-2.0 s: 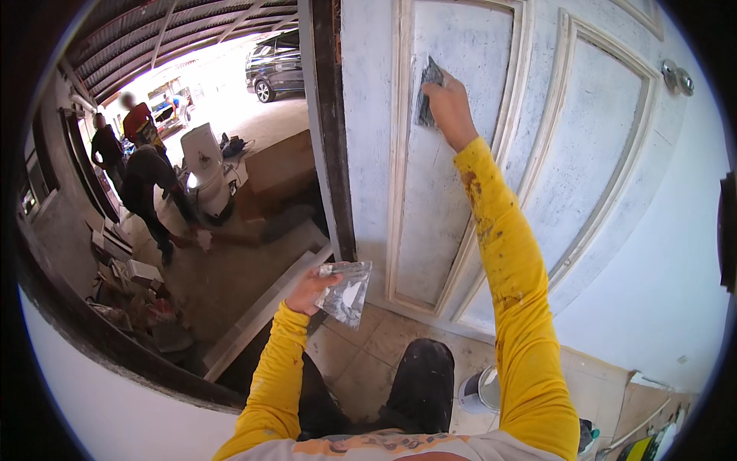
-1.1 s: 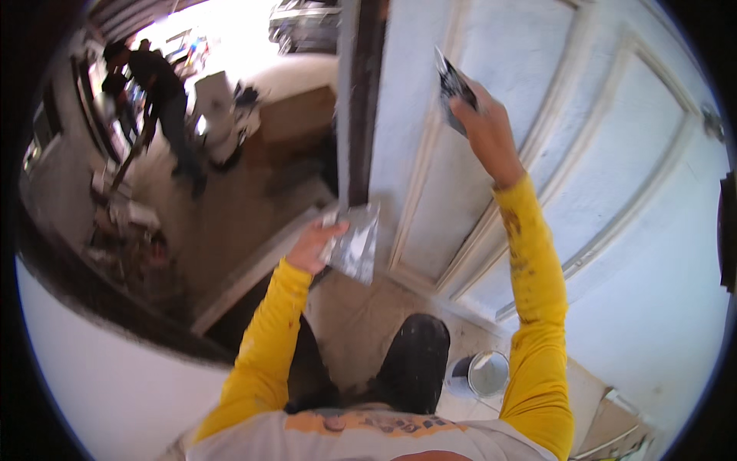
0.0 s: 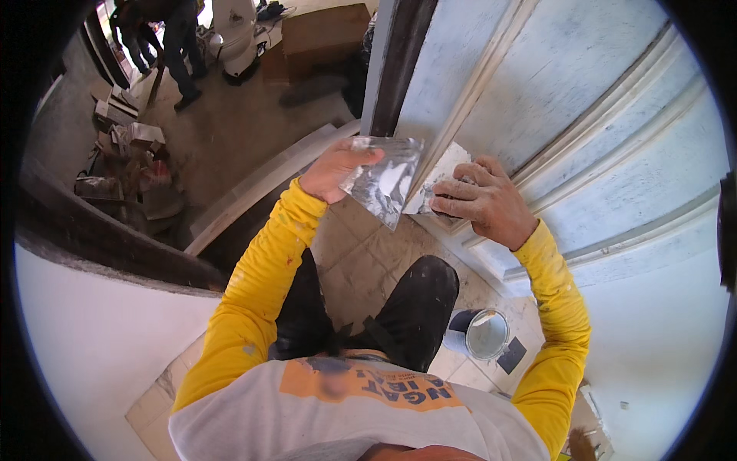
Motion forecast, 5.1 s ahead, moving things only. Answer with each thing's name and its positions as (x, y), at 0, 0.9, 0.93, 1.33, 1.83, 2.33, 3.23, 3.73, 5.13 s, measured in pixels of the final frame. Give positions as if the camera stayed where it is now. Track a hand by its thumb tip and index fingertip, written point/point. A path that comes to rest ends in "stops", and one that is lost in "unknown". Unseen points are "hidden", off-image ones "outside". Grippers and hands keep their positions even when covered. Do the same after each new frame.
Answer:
shiny metal putty scraper: (385, 176) (370, 169) (371, 170) (370, 164) (374, 165) (373, 165) (376, 173) (370, 169) (380, 175)
dark putty-stained scraper: (440, 181) (507, 56) (511, 64) (521, 22) (533, 29) (532, 30) (536, 14) (523, 52) (420, 184)
left hand: (379, 152)/(390, 148) (364, 152)/(372, 138) (366, 152)/(373, 139) (359, 163)/(374, 139) (367, 147)/(376, 138) (361, 165)/(378, 140) (371, 161)/(385, 148) (360, 173)/(378, 143) (379, 154)/(385, 149)
right hand: (471, 207)/(434, 203) (506, 66)/(517, 47) (510, 66)/(521, 48) (515, 17)/(530, 15) (530, 32)/(537, 25) (525, 31)/(536, 24) (532, 18)/(539, 8) (518, 52)/(529, 42) (429, 214)/(414, 210)

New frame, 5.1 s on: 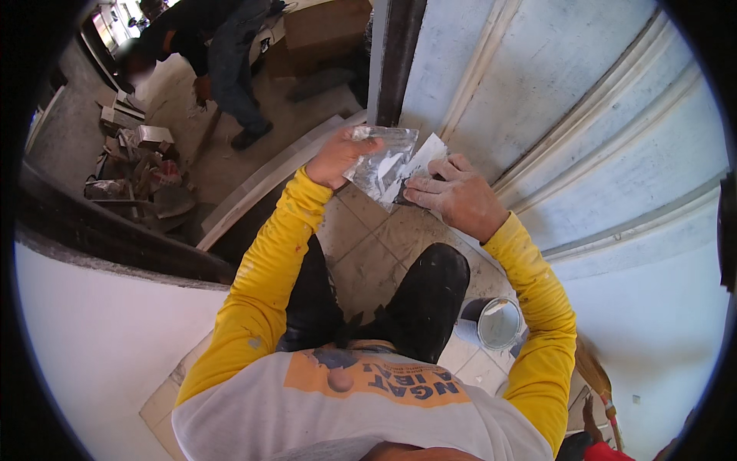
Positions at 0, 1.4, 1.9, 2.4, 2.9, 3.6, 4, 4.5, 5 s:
shiny metal putty scraper: (381, 163) (361, 132) (359, 135) (365, 139) (363, 141) (371, 145) (370, 147) (373, 148) (378, 152)
dark putty-stained scraper: (421, 169) (497, 49) (506, 32) (514, 55) (503, 57) (492, 52) (514, 20) (518, 20) (487, 39)
left hand: (379, 141)/(386, 136) (343, 118)/(354, 110) (343, 146)/(355, 112) (349, 124)/(361, 113) (347, 145)/(362, 115) (358, 126)/(370, 120) (361, 125)/(372, 118) (361, 134)/(373, 120) (371, 135)/(381, 124)
right hand: (432, 200)/(416, 197) (490, 53)/(506, 38) (498, 42)/(513, 28) (504, 62)/(515, 43) (499, 61)/(511, 42) (486, 57)/(500, 37) (508, 27)/(522, 16) (502, 20)/(527, 18) (485, 44)/(504, 24)

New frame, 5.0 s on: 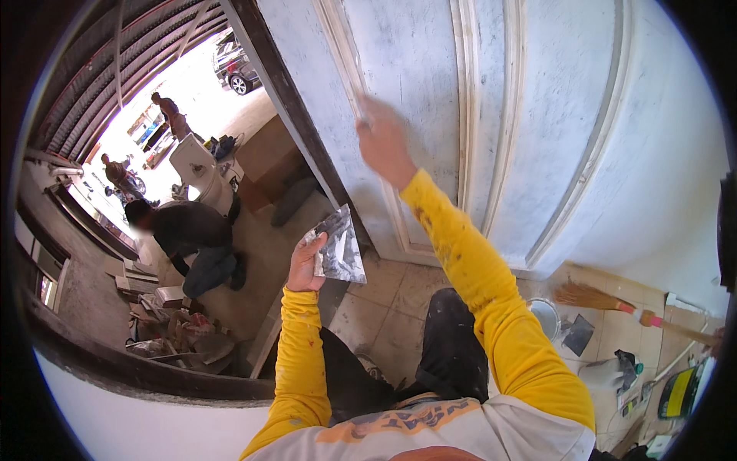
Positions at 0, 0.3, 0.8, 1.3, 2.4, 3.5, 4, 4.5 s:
shiny metal putty scraper: (337, 248) (335, 249) (336, 248) (338, 251) (339, 251) (329, 256) (351, 249) (316, 246)
dark putty-stained scraper: (362, 112) (374, 81) (372, 68) (361, 92) (355, 56) (414, 227) (393, 249) (403, 162)
left hand: (324, 238)/(329, 226) (324, 236)/(329, 225) (324, 236)/(328, 223) (328, 241)/(330, 229) (328, 241)/(335, 229) (324, 254)/(325, 231) (341, 227)/(347, 223) (305, 240)/(306, 231)
right hand: (362, 118)/(366, 90) (372, 93)/(378, 68) (362, 84)/(375, 58) (362, 100)/(362, 75) (344, 63)/(357, 45) (427, 244)/(420, 225) (414, 271)/(384, 272) (405, 177)/(404, 157)

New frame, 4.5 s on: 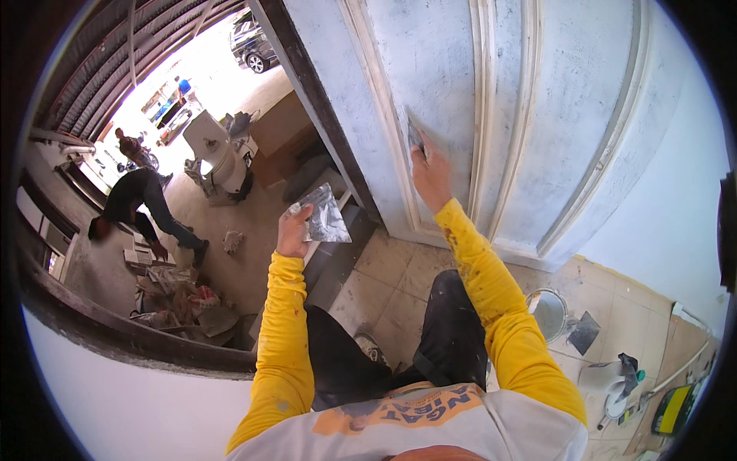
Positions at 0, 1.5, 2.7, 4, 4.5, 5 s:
shiny metal putty scraper: (322, 217) (324, 209) (332, 210) (344, 214) (361, 227) (328, 208)
dark putty-stained scraper: (416, 135) (398, 132) (408, 143) (386, 203) (398, 210) (417, 152)
left hand: (312, 210)/(314, 201) (319, 212)/(318, 197) (320, 204)/(324, 194) (335, 209)/(339, 193) (350, 210)/(356, 205) (316, 195)/(323, 191)
right hand: (417, 149)/(417, 129) (391, 141)/(404, 121) (402, 153)/(413, 134) (407, 233)/(378, 221) (421, 225)/(399, 228) (419, 169)/(422, 149)

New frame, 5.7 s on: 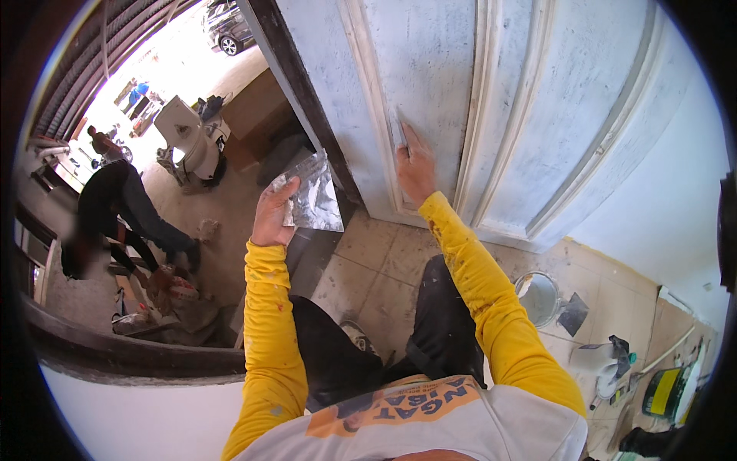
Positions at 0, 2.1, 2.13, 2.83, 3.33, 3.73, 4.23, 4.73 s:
shiny metal putty scraper: (311, 195) (323, 201) (326, 196) (287, 156) (320, 190) (298, 175) (281, 173) (287, 173)
dark putty-stained scraper: (403, 133) (376, 170) (375, 169) (357, 224) (363, 203) (432, 147) (395, 144) (396, 141)
left hand: (298, 186)/(303, 173) (310, 198)/(317, 179) (314, 194)/(321, 178) (274, 178)/(283, 167) (322, 204)/(326, 180) (298, 186)/(301, 176) (275, 178)/(278, 175) (282, 175)/(284, 175)
right hand: (401, 147)/(404, 124) (388, 185)/(378, 165) (391, 188)/(378, 168) (381, 230)/(376, 204) (374, 229)/(385, 185) (451, 152)/(438, 143) (395, 157)/(400, 142) (397, 154)/(404, 135)

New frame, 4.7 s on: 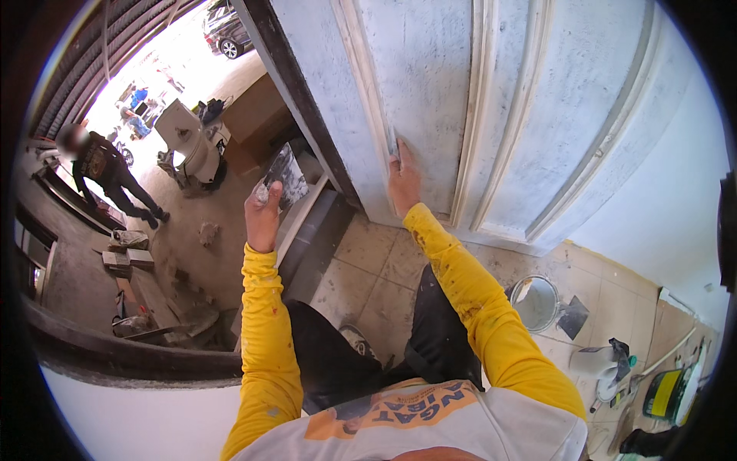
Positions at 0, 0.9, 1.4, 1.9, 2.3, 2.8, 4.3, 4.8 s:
shiny metal putty scraper: (284, 179) (287, 180) (287, 187) (294, 185) (298, 189) (303, 191) (309, 191) (309, 191)
dark putty-stained scraper: (394, 145) (396, 148) (395, 163) (399, 160) (404, 178) (400, 174) (397, 167) (402, 158)
left hand: (280, 181)/(282, 180) (283, 184)/(285, 183) (282, 191)/(285, 190) (291, 191)/(290, 187) (297, 193)/(294, 187) (301, 192)/(296, 187) (303, 193)/(302, 190) (306, 192)/(302, 192)
right hand: (395, 159)/(402, 140) (392, 158)/(397, 137) (390, 173)/(399, 152) (397, 175)/(401, 158) (401, 183)/(404, 166) (397, 181)/(402, 161) (387, 174)/(398, 153) (398, 167)/(404, 148)

